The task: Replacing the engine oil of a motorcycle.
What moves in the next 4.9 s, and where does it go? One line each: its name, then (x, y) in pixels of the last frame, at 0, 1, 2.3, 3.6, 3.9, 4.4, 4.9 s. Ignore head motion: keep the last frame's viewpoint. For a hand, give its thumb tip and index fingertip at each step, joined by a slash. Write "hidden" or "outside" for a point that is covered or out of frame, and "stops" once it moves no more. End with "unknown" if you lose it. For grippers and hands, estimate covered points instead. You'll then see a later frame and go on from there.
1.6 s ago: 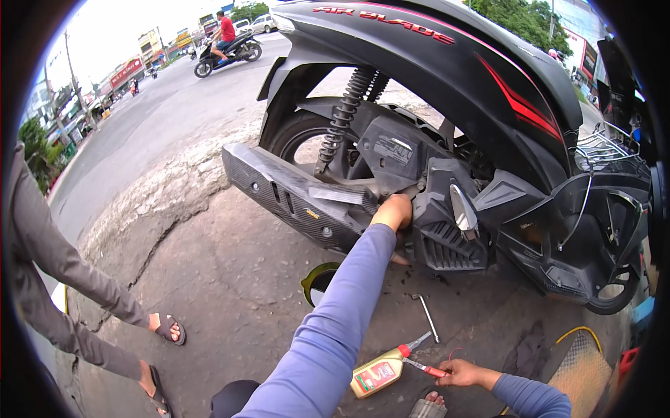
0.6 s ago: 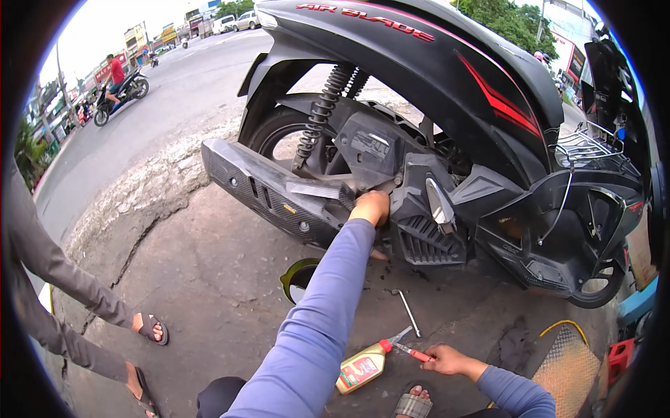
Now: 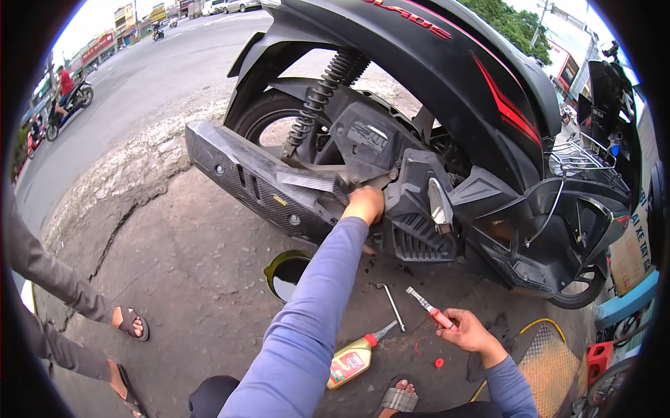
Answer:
red-handled pliers: (431, 309) (367, 188) (375, 161) (408, 357) (420, 330) (361, 325) (363, 335)
L-shaped metal socket wrench: (394, 306) (394, 306) (394, 306) (389, 306) (401, 325) (331, 326) (353, 342)
yellow oil bottle with red spout: (350, 362) (350, 362) (350, 362) (350, 362) (350, 362) (350, 362) (343, 378)
small red bottle cap: (440, 363) (440, 363) (440, 363) (440, 363) (440, 363) (422, 342) (419, 350)
left hand: (367, 214)/(370, 205) (423, 203)/(373, 194) (412, 211)/(366, 203) (392, 290)/(384, 293) (414, 303)/(411, 317) (367, 329)/(353, 322) (368, 350)/(361, 345)
right hand: (438, 333)/(443, 328) (383, 184)/(374, 172) (377, 190)/(377, 176) (399, 369)/(399, 366) (413, 346)/(419, 331) (414, 350)/(421, 345) (415, 355)/(424, 344)

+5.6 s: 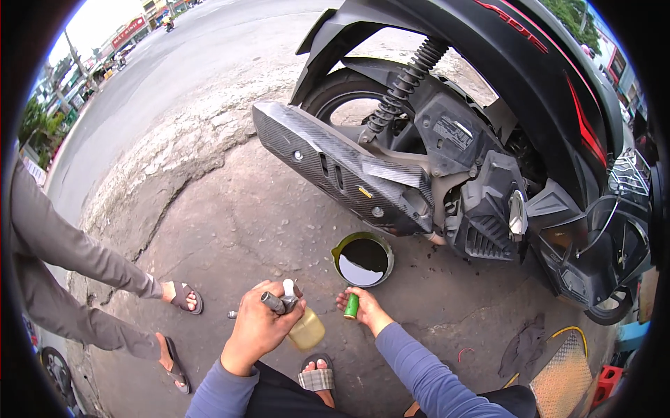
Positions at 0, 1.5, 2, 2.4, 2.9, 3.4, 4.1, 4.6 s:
green oil drain pan with handle: (363, 260) (544, 336) hidden hidden hidden hidden hidden hidden
right hand: (350, 284)/(346, 292) (514, 417)/outside unknown

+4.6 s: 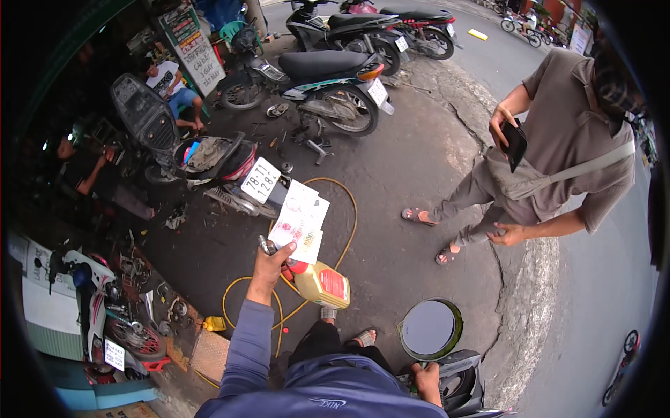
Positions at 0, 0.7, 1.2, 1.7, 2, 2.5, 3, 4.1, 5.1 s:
red-handled pliers: (286, 272) (130, 299) (108, 272) (94, 231) (91, 216) (91, 204) (95, 203) hidden hidden
L-shaped metal socket wrench: (266, 247) (107, 289) (91, 265) (81, 226) (81, 210) (82, 197) (87, 196) (84, 241) (79, 220)
yellow oil bottle with red spout: (321, 284) (132, 289) (107, 256) (92, 213) (87, 202) (85, 190) (89, 186) (79, 218) (78, 198)
green oil drain pan with handle: (430, 330) (288, 271) (203, 241) (160, 205) (149, 199) (140, 196) (140, 192) (120, 201) (96, 190)
bunch of banknotes: (299, 220) (100, 264) (92, 250) (85, 215) (90, 202) (94, 192) (102, 192) (105, 141) hidden
left hand: (293, 246)/(293, 235) (113, 277)/(114, 274) (96, 252)/(97, 253) (86, 216)/(86, 216) (86, 201)/(86, 201) (87, 189)/(88, 189) (92, 189)/(93, 189) (86, 234)/(89, 236) (81, 215)/(82, 214)
right hand: (416, 364)/(422, 371) (300, 309)/(304, 310) (215, 267)/(219, 265) (166, 221)/(168, 220) (152, 214)/(154, 214) (141, 211)/(142, 211) (140, 204)/(142, 204) (120, 206)/(122, 205) (97, 193)/(98, 192)

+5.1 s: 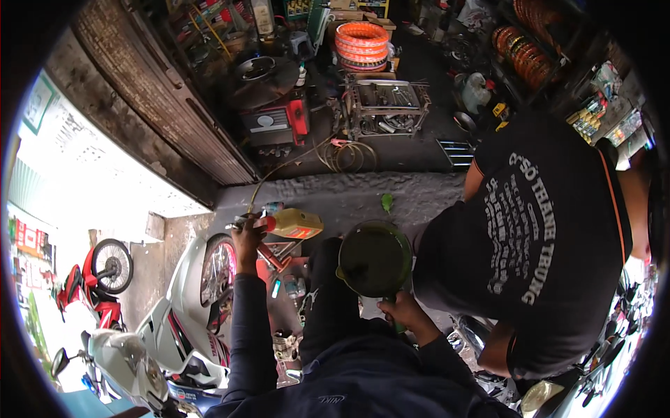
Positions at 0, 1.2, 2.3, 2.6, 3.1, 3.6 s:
L-shaped metal socket wrench: (237, 225) (297, 115) hidden hidden hidden hidden
yellow oil bottle with red spout: (294, 224) (321, 97) (447, 64) (461, 67) (497, 101) (505, 103)
green oil drain pan with handle: (375, 259) (400, 135) (487, 112) (497, 113) (503, 114) (502, 104)
left hand: (253, 215)/(258, 214) (303, 117)/(302, 119) (424, 67)/(424, 67) (444, 72)/(443, 72) (489, 113)/(487, 111) (437, 87)/(430, 88)
right hand: (378, 306)/(384, 307) (390, 152)/(393, 156) (477, 113)/(477, 115) (487, 112)/(487, 113) (494, 109)/(494, 110) (494, 99)/(494, 100)

